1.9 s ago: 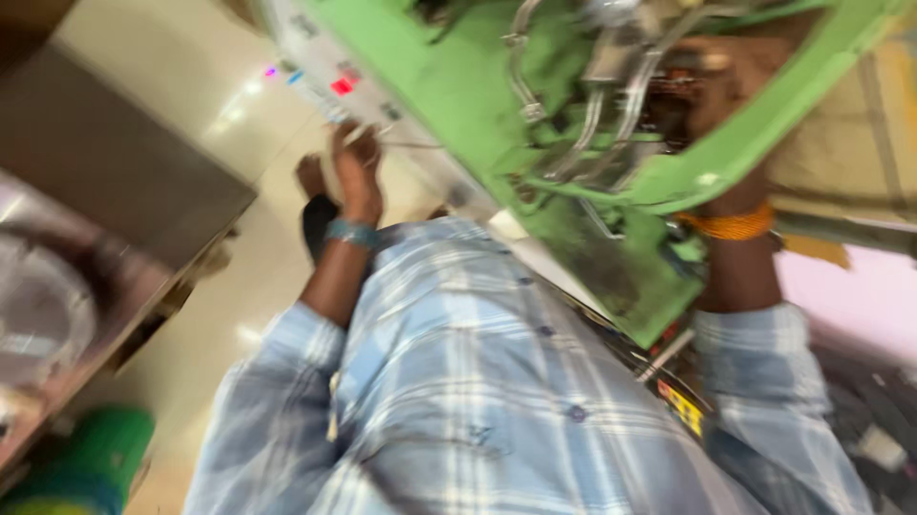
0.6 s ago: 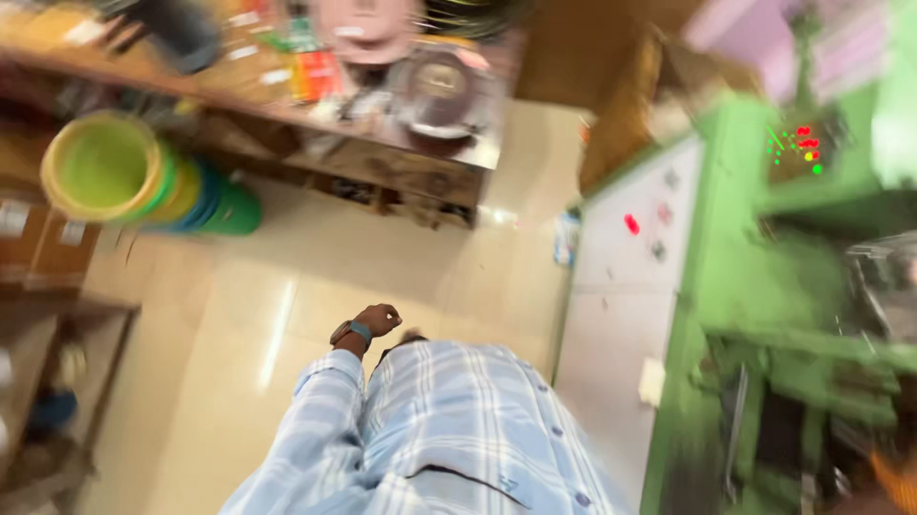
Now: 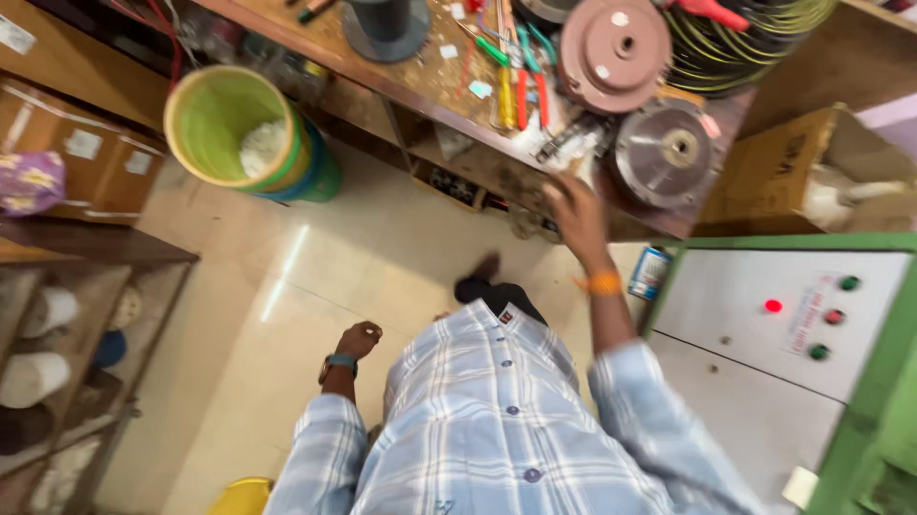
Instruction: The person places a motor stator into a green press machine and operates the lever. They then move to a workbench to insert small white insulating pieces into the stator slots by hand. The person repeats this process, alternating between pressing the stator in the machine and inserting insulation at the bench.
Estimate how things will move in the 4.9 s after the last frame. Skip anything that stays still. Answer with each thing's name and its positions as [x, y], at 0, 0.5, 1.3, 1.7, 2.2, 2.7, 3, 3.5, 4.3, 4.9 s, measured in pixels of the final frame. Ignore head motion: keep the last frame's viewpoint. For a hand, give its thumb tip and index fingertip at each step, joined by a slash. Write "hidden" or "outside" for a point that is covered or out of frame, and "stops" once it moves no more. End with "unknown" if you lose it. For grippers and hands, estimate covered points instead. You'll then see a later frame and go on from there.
green-handled screwdriver: [489, 49] [489, 49] [489, 49] [489, 49] [489, 49] [489, 49] [489, 49] [489, 49] [507, 36] outside
small white insulating piece: hidden [426, 104] [318, 75] [310, 4] outside hidden hidden hidden hidden hidden
left hand: [387, 322]/[387, 318] [307, 251]/[311, 254] [288, 77]/[291, 51] [310, 4]/[296, 5] outside outside outside outside outside outside
right hand: [556, 193]/[556, 177] [433, 140]/[425, 110] [336, 82]/[343, 84] [316, 33]/[324, 14] outside outside outside outside [497, 31]/[507, 6] outside

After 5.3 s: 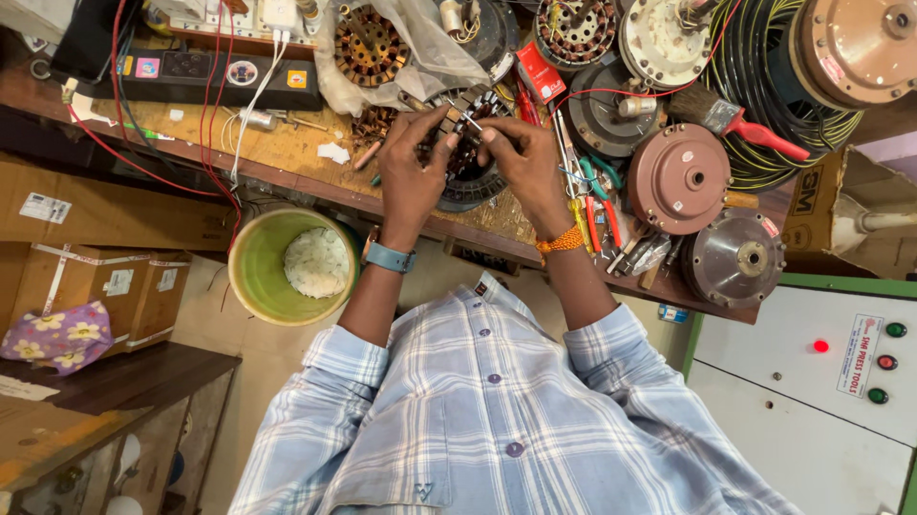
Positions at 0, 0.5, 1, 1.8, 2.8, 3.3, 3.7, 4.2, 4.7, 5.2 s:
motor stator with copper windings and shaft: [464, 134] [473, 136] [478, 149] [478, 149] [478, 149] [471, 135] [474, 136] [468, 147] [457, 145] [448, 148]
green-handled screwdriver: [494, 137] [605, 184] [524, 201] stops
small white insulating piece: [550, 221] [550, 221] [550, 221] [535, 239] [483, 183] [478, 151] [475, 126] hidden hidden hidden
left hand: [454, 138]/[445, 106] [444, 142]/[444, 104] [445, 124]/[417, 125] [469, 275]/[475, 236] [458, 186]/[465, 183] [465, 153]/[464, 107] [476, 148]/[462, 108] [451, 145]/[441, 119] [441, 143]/[422, 126] [424, 141]/[407, 122]
right hand: [485, 132]/[473, 128] [608, 169]/[586, 163] [565, 196]/[574, 181] [540, 239]/[542, 230] [487, 193]/[491, 193] [479, 132]/[488, 132] [483, 158]/[488, 136] [520, 245]/[515, 236] [560, 263]/[555, 255] [593, 251]/[587, 244]

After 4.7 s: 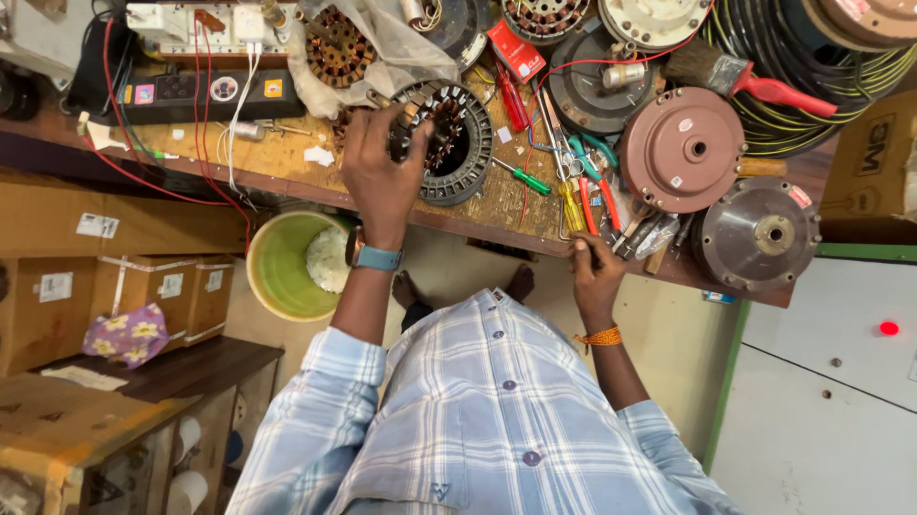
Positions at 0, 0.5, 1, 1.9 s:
left hand: [424, 126]/[400, 110] [409, 126]/[391, 107] [406, 115]/[383, 105] [522, 176]/[512, 158]
right hand: [578, 243]/[572, 235] [614, 228]/[607, 220] [658, 244]/[648, 239] [881, 442]/[857, 432]

